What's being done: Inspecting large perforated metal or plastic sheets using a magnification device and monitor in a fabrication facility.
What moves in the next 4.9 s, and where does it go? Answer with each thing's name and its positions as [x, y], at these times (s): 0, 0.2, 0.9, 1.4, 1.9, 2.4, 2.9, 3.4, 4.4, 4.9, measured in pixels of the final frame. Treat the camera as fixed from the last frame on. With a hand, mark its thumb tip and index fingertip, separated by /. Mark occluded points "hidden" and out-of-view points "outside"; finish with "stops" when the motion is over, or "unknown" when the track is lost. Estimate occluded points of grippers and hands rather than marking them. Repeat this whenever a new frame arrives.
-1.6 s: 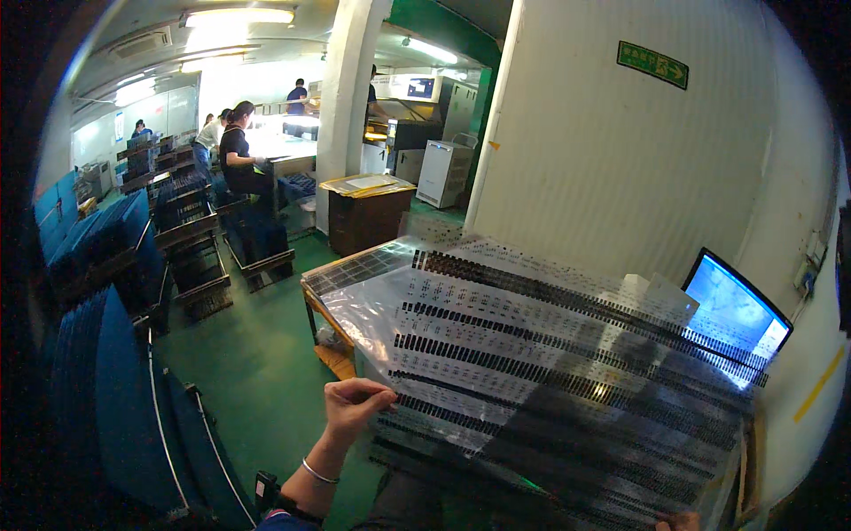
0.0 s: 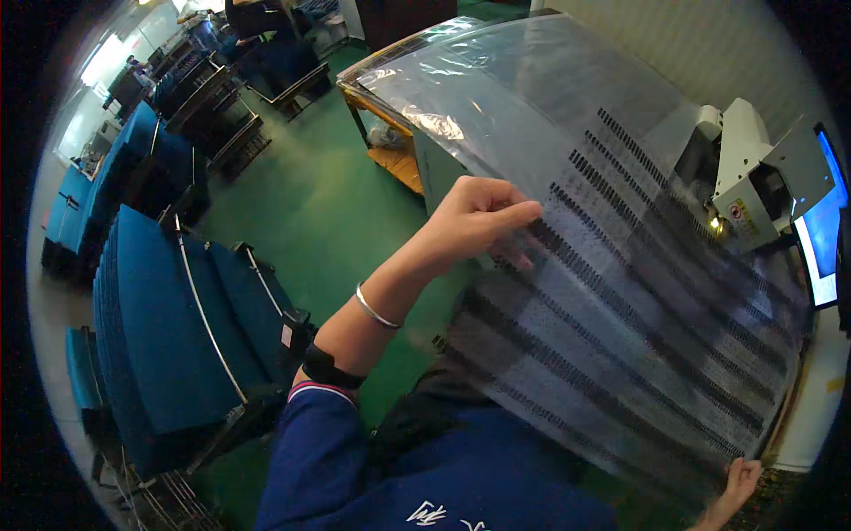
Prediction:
transparent film sheet with black stripes: [625, 319] [624, 328] [615, 333] [602, 314] [534, 203] [422, 87] [540, 139] [564, 162] [515, 176] [607, 137]
transparent film sheet with black stripes: [625, 325] [624, 334] [617, 337] [611, 345] [610, 352] [637, 340] [600, 313] [579, 311] [502, 317] [430, 277]
left hand: [538, 210]/[535, 221] [551, 213]/[539, 232] [547, 226]/[529, 244] [529, 220]/[533, 211] [372, 163]/[390, 146] [222, 217]/[213, 190] [475, 209]/[488, 211] [439, 222]/[444, 243] [377, 285]/[386, 283] [330, 277]/[318, 231]
right hand: [741, 457]/[738, 469] [737, 461]/[734, 473] [727, 460]/[725, 473] [723, 461]/[718, 473] [725, 462]/[717, 478] [718, 464]/[711, 473] [708, 443]/[697, 454] [701, 422]/[697, 417] [532, 346]/[529, 343] [785, 330]/[790, 300]

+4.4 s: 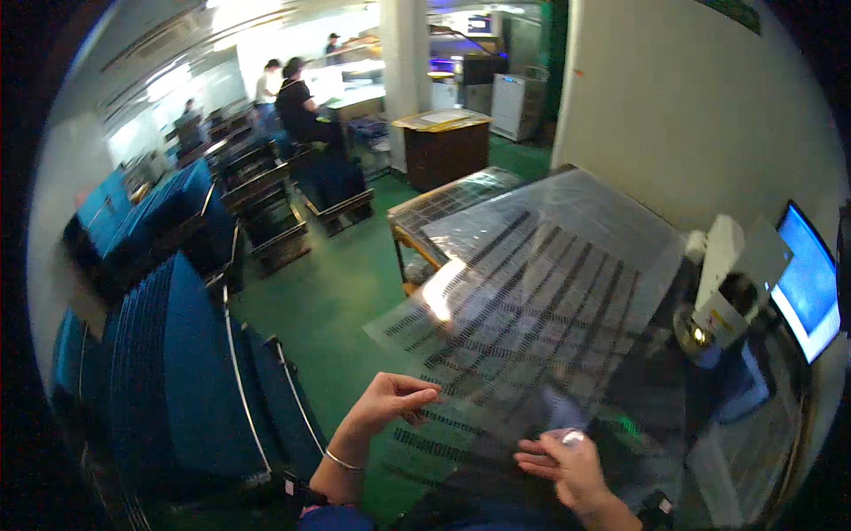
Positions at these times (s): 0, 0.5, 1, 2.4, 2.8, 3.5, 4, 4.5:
transparent film sheet with black stripes: [532, 319] [603, 281] [738, 432] [741, 448] [763, 445] stops
transparent film sheet with black stripes: [525, 418] [473, 390] [525, 409] [527, 365] [560, 409] [708, 336] [668, 246] [671, 279]
left hand: [434, 392]/[436, 393] [396, 382]/[385, 347] [401, 360]/[397, 337] [441, 321]/[447, 307] [519, 354]/[531, 329] [409, 451]/[418, 437] [591, 430]/[595, 413] [511, 377]/[526, 356]
right hand: [548, 436]/[545, 437] [750, 382]/[753, 360] unknown

